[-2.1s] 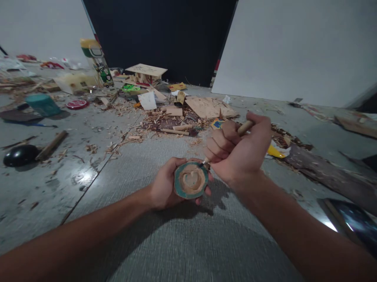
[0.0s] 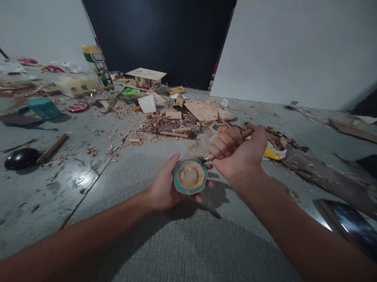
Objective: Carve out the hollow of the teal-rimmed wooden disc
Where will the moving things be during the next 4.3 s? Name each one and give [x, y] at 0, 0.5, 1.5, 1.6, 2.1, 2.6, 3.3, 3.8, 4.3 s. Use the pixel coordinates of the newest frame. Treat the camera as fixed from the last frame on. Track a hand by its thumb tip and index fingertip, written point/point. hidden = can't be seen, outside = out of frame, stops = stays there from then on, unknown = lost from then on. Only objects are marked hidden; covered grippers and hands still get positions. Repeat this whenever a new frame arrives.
teal-rimmed wooden disc: [190, 176] [194, 177] [189, 180] [190, 180] [191, 184] [190, 187] stops
wooden-handled carving chisel: [227, 146] [231, 147] [224, 154] [225, 155] [224, 152] [219, 153] [217, 152] [219, 154] [219, 155]
left hand: [183, 155]/[209, 160] [189, 160]/[207, 164] [185, 154]/[205, 172] [184, 154]/[208, 174] [189, 160]/[208, 175] [193, 164]/[210, 174] [194, 163]/[212, 180] [191, 162]/[210, 174] [196, 165]/[210, 176]
right hand: [247, 118]/[244, 144] [263, 110]/[244, 155] [258, 119]/[234, 161] [265, 119]/[235, 163] [254, 115]/[235, 156] [242, 118]/[235, 153] [234, 113]/[233, 148] [247, 115]/[235, 154] [236, 126]/[236, 151]

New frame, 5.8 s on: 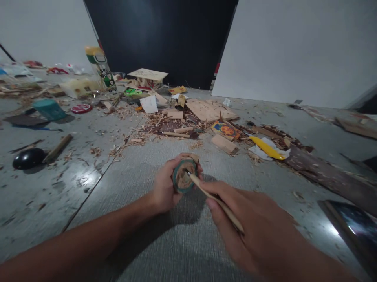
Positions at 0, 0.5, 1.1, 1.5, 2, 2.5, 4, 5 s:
wooden-handled carving chisel: [212, 199] [204, 199] [214, 186] [220, 191] [218, 195] [227, 188] [223, 190] [224, 190]
right hand: [213, 201]/[197, 195] [207, 204]/[193, 204] [214, 187]/[200, 180] [216, 191]/[202, 185] [215, 196]/[199, 192] [222, 187]/[206, 182] [219, 190]/[205, 186] [219, 189]/[203, 182]

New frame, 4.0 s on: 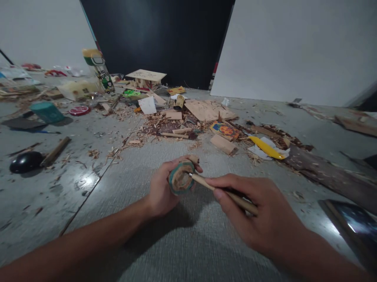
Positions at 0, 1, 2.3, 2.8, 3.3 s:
teal-rimmed wooden disc: [182, 176] [182, 176] [183, 177] [184, 175] [142, 146]
wooden-handled carving chisel: [221, 192] [222, 192] [222, 193] [213, 196] [285, 156]
left hand: [181, 159]/[195, 164] [183, 158]/[197, 161] [183, 158]/[197, 161] [183, 158]/[195, 161] [162, 163]/[163, 133]
right hand: [217, 192]/[203, 188] [217, 191]/[201, 184] [216, 193]/[199, 187] [212, 197]/[193, 192] [277, 153]/[263, 144]

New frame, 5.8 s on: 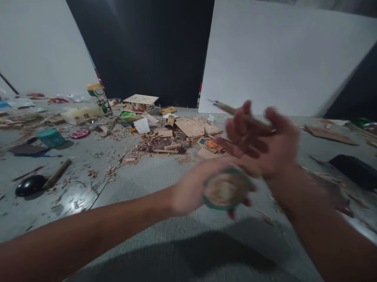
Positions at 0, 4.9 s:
teal-rimmed wooden disc: [226, 189] [177, 194]
wooden-handled carving chisel: [242, 116] [201, 204]
left hand: [208, 158]/[232, 174] [176, 179]/[187, 183]
right hand: [272, 106]/[228, 117] [203, 207]/[180, 196]

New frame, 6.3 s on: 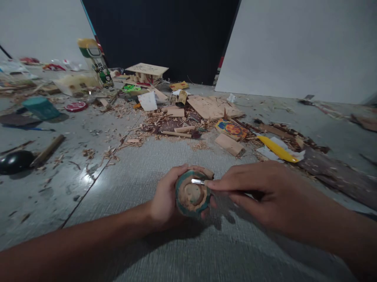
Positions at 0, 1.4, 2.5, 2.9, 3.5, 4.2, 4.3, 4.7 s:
teal-rimmed wooden disc: [193, 193] [192, 181] [189, 185] [190, 187] [190, 187] [194, 193] [194, 193] [195, 198]
wooden-handled carving chisel: [229, 189] [231, 174] [220, 178] [221, 179] [219, 178] [221, 182] [223, 182] [224, 184]
left hand: [189, 165]/[217, 174] [186, 156]/[204, 160] [188, 163]/[206, 172] [189, 164]/[213, 169] [189, 165]/[213, 174] [191, 169]/[218, 191] [191, 169]/[217, 193] [197, 170]/[215, 203]
right hand: [222, 194]/[204, 198] [223, 177]/[205, 169] [214, 179]/[193, 171] [217, 178]/[194, 171] [213, 178]/[193, 172] [217, 180]/[197, 177] [218, 180]/[198, 178] [219, 183]/[198, 181]

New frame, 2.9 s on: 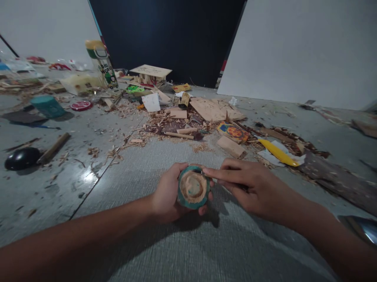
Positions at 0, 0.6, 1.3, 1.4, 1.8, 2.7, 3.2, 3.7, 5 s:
teal-rimmed wooden disc: [193, 187] [193, 187] [196, 193] [197, 194] [198, 198] [200, 201] [199, 198] [200, 184] [195, 186]
wooden-handled carving chisel: [224, 180] [222, 179] [224, 183] [225, 183] [227, 185] [226, 192] [229, 184] [230, 175] [229, 180]
left hand: [192, 165]/[216, 170] [192, 166]/[216, 175] [194, 170]/[220, 192] [194, 170]/[219, 194] [200, 171]/[218, 204] [206, 176]/[223, 207] [202, 174]/[227, 203] [197, 164]/[222, 180] [195, 164]/[217, 177]
right hand: [220, 179]/[197, 172] [215, 179]/[196, 172] [219, 181]/[200, 178] [221, 181]/[201, 179] [222, 184]/[201, 181] [217, 194]/[198, 193] [222, 187]/[203, 184] [225, 179]/[206, 172] [224, 183]/[202, 176]

